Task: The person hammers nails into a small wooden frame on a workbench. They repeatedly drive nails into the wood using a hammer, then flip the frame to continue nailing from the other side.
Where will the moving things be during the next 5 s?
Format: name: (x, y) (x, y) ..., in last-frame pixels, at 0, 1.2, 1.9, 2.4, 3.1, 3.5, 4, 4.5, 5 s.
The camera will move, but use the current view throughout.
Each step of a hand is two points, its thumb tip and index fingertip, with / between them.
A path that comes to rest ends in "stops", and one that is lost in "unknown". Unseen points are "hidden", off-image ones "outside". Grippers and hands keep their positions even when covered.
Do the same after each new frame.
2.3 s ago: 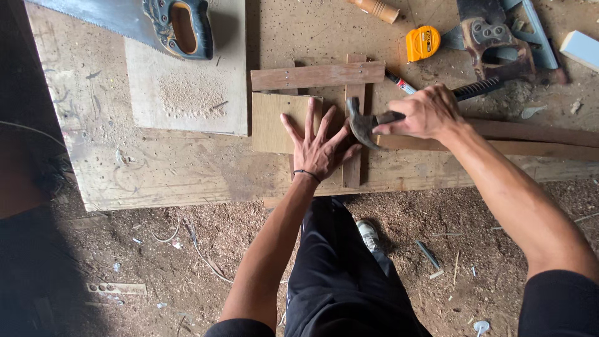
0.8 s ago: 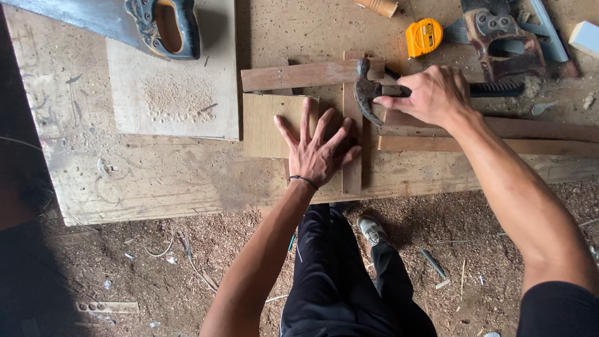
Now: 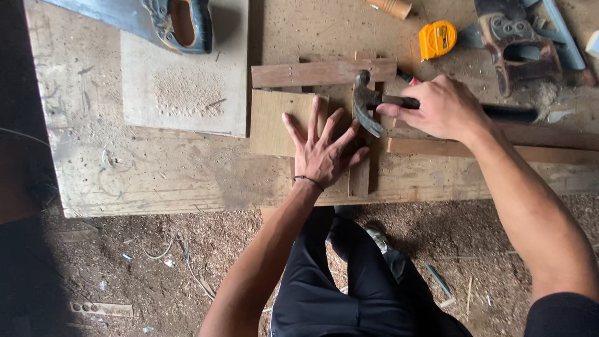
claw hammer with black handle: (412, 104) (397, 101) (392, 100) (393, 99) (408, 92) (453, 86) (399, 95) (395, 76) (458, 72)
left hand: (365, 153)/(356, 123) (366, 149)/(356, 115) (366, 151)/(355, 115) (365, 150)/(355, 115) stops
right hand: (383, 112)/(400, 105) (387, 112)/(406, 82) (383, 110)/(402, 79) (386, 107)/(408, 70) (398, 105)/(412, 70) (430, 104)/(463, 67) (396, 108)/(407, 74) (390, 89)/(401, 53) (438, 95)/(474, 52)

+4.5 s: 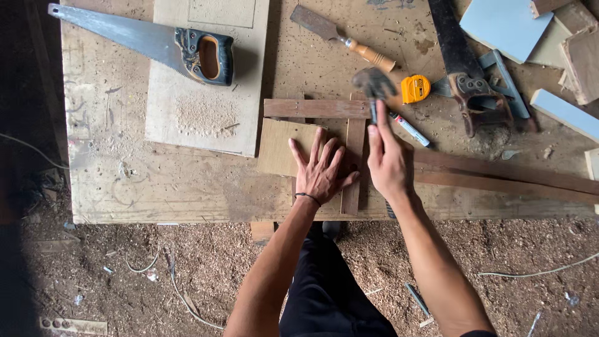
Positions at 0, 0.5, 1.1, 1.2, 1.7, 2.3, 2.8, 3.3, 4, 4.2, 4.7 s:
claw hammer with black handle: (377, 120) (422, 122) (401, 120) (418, 117) (404, 123) (382, 142) (380, 130) (395, 132) (398, 138) (396, 136) (392, 138)
small metal nail: (230, 125) (230, 125) (230, 125) (230, 125) (230, 125) (230, 125) hidden hidden hidden hidden (352, 107)
left hand: (357, 176)/(341, 145) (357, 176)/(341, 146) (357, 177)/(341, 148) (356, 177)/(340, 148) (357, 175)/(342, 147) (360, 174)/(345, 145) (249, 133)/(248, 120) (241, 131)/(242, 128) (321, 134)/(320, 130) (342, 126)/(342, 119) (347, 114)/(339, 107)
right hand: (373, 130)/(381, 103) (408, 137)/(432, 109) (393, 135)/(405, 108) (408, 133)/(426, 106) (394, 128)/(409, 99) (377, 142)/(383, 114) (375, 128)/(379, 102) (390, 129)/(398, 107) stops

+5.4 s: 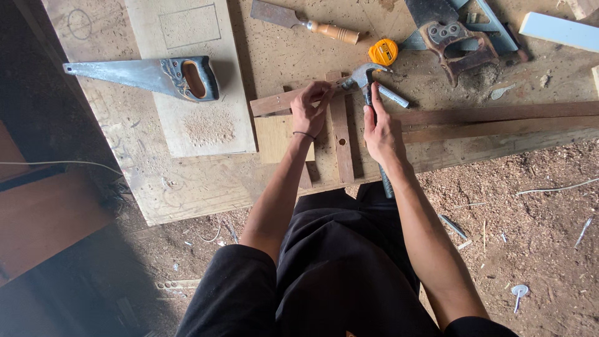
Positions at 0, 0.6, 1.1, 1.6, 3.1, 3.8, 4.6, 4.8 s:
claw hammer with black handle: (371, 109) (369, 111) (368, 113) (368, 118) (363, 124) (364, 130) (360, 120) (374, 116)
left hand: (330, 90)/(328, 87) (334, 90)/(332, 86) (333, 95)/(331, 84) (333, 93)/(332, 87) (332, 95)/(325, 87) (310, 140)/(295, 111) (309, 131)/(297, 106) (307, 132)/(296, 107)
right hand: (369, 109)/(377, 84) (366, 107)/(376, 81) (362, 121)/(369, 115) (361, 128)/(371, 128) (355, 129)/(363, 130) (360, 145)/(356, 146) (359, 136)/(362, 136) (365, 137)/(373, 133)

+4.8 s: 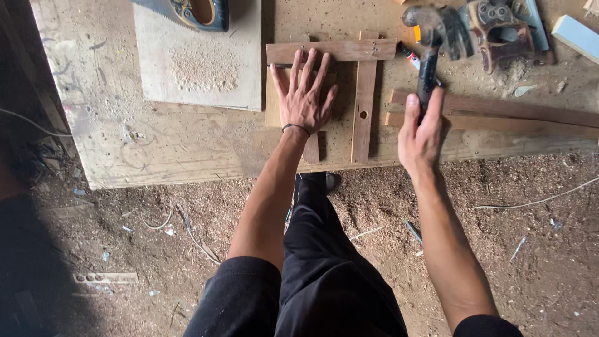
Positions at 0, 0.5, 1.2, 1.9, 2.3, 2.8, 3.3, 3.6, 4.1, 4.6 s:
claw hammer with black handle: (428, 73) (403, 79) (428, 74) (444, 65) (445, 68) (436, 86) (391, 87) (402, 92) (396, 87) (447, 68)
right hand: (413, 96)/(418, 95) (397, 94)/(399, 91) (408, 101)/(409, 98) (425, 88)/(424, 79) (423, 92)/(421, 88) (410, 90)/(409, 91) (388, 100)/(389, 106) (393, 96)/(395, 102) (390, 102)/(391, 109) (417, 88)/(427, 86)

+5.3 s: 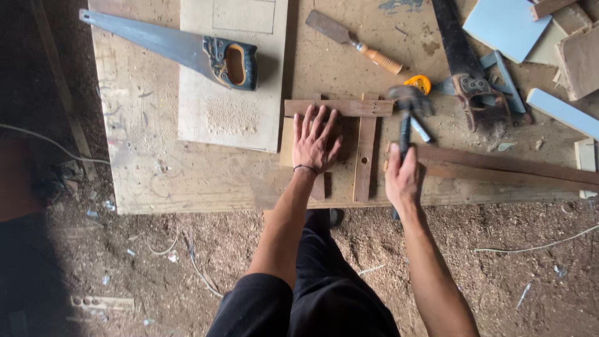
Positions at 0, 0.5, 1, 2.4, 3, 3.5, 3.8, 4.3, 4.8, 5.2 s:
claw hammer with black handle: (405, 134) (422, 120) (407, 110) (400, 113) (393, 110) (385, 110) (397, 98) (398, 99) (397, 106) (407, 97)
left hand: (340, 138)/(334, 108) (342, 137)/(337, 106) (343, 138)/(337, 107) (355, 128)/(340, 90) (356, 130)/(336, 97) (359, 132)/(336, 92) stops
right hand: (395, 147)/(394, 153) (414, 137)/(408, 133) (401, 129)/(412, 115) (435, 148)/(428, 116) (375, 144)/(378, 157) (360, 153)/(367, 163) (382, 119)/(389, 126) (383, 123)/(388, 134) (383, 130)/(386, 142) (395, 113)/(399, 125)

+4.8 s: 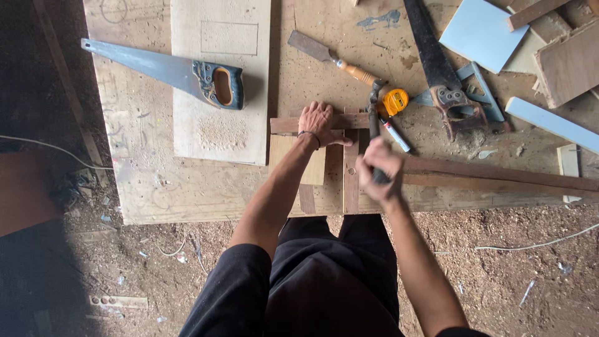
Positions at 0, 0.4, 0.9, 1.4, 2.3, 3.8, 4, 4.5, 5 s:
claw hammer with black handle: (375, 129) (382, 123) (378, 127) (372, 141) (369, 149) (463, 135) (454, 142) (404, 157) (397, 172)
small wooden frame with plywood panel: (323, 150) (323, 150) (323, 150) (323, 150) (323, 150) (331, 142) (345, 123) (335, 118) (329, 124)
left hand: (349, 148)/(328, 112) (351, 148)/(329, 112) (351, 147)/(329, 113) (351, 148)/(329, 116) (350, 148)/(330, 115) (353, 163)/(327, 140) (339, 155)/(334, 147) (322, 159)/(329, 145) (310, 183)/(298, 160)
right hand: (364, 152)/(366, 163) (372, 138)/(376, 149) (366, 152)/(370, 162) (356, 179)/(363, 186) (344, 218)/(357, 193) (428, 187)/(426, 188) (421, 186)/(421, 187) (400, 199)/(391, 198) (389, 209)/(389, 214)

